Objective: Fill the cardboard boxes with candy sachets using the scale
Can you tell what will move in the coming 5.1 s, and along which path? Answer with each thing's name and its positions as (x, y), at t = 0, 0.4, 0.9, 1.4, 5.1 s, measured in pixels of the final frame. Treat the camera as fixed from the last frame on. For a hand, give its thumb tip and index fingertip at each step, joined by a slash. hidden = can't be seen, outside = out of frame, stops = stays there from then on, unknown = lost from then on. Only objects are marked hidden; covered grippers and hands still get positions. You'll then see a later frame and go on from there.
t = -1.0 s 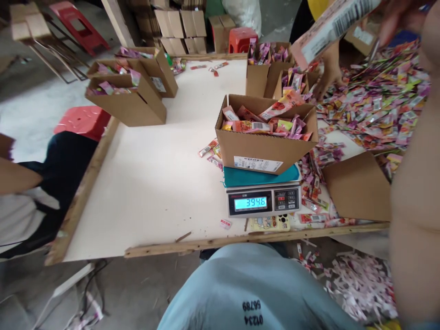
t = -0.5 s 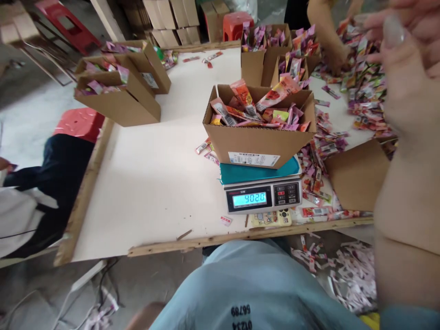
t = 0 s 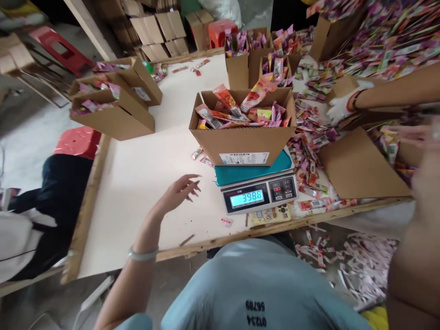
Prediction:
open cardboard box of sachets: (243, 128) (243, 128) (243, 128) (243, 128) (124, 198)
open cardboard box of sachets: (366, 167) (366, 167) (366, 167) (366, 167) (251, 130)
left hand: (201, 184)/(201, 178) (199, 169)/(197, 161) (188, 176)/(189, 169) (186, 175)/(187, 168) (199, 193)/(187, 182)
right hand: (436, 133)/(431, 117) (329, 91)/(328, 81) (310, 152)/(312, 152) (227, 58)/(241, 50) (299, 137)/(305, 128)

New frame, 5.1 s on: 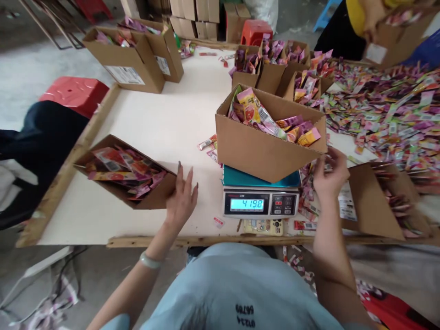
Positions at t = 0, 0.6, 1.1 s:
open cardboard box of sachets: (127, 172) (52, 153) outside
yellow and pink candy sachet: (249, 106) (249, 106) (241, 100)
left hand: (201, 186)/(191, 171) (146, 163)/(128, 143) (196, 117)/(181, 74)
right hand: (316, 159)/(322, 151) (356, 106)/(361, 92) (234, 112)/(244, 105)

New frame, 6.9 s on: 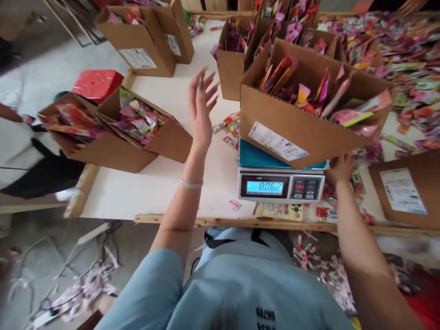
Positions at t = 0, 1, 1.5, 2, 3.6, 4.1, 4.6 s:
green and pink candy sachet: hidden hidden hidden hidden (417, 134) (292, 48) (292, 48)
left hand: (199, 88)/(208, 73) (207, 142)/(206, 136) (206, 139)/(205, 132) (207, 140)/(205, 133) (208, 143)/(207, 136) stops
right hand: (319, 158)/(331, 149) (331, 157)/(351, 154) (358, 149)/(366, 147) (401, 138)/(406, 140) (413, 146)/(400, 141) (383, 46)/(343, 70) (329, 174)/(336, 168)

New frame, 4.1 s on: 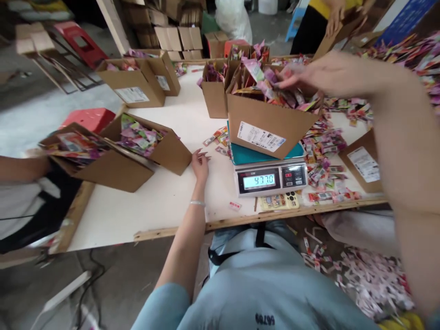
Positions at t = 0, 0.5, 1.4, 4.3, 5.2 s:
open cardboard box of sachets: (269, 115) (269, 115) (269, 115) (125, 185) (81, 214)
left hand: (201, 156)/(199, 149) (202, 156)/(200, 149) (199, 154)/(197, 149) (37, 132)/(39, 138) (95, 226)/(51, 232)
right hand: (296, 60)/(284, 76) (308, 163)/(312, 158) (336, 155)/(327, 160) (152, 159)/(148, 158) (131, 180)/(133, 174)

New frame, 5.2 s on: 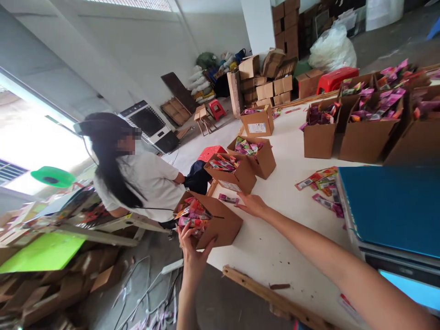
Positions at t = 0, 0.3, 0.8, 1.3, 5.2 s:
open cardboard box of sachets: (208, 221) (212, 221) (216, 213) (220, 202) (220, 202)
right hand: (235, 202)/(237, 198) (230, 208)/(231, 201) (234, 163)/(236, 155) unknown

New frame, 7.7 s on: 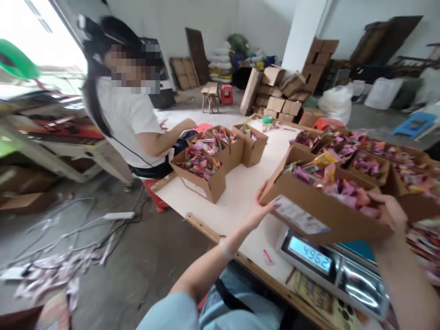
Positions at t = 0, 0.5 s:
open cardboard box of sachets: (324, 200) (183, 176)

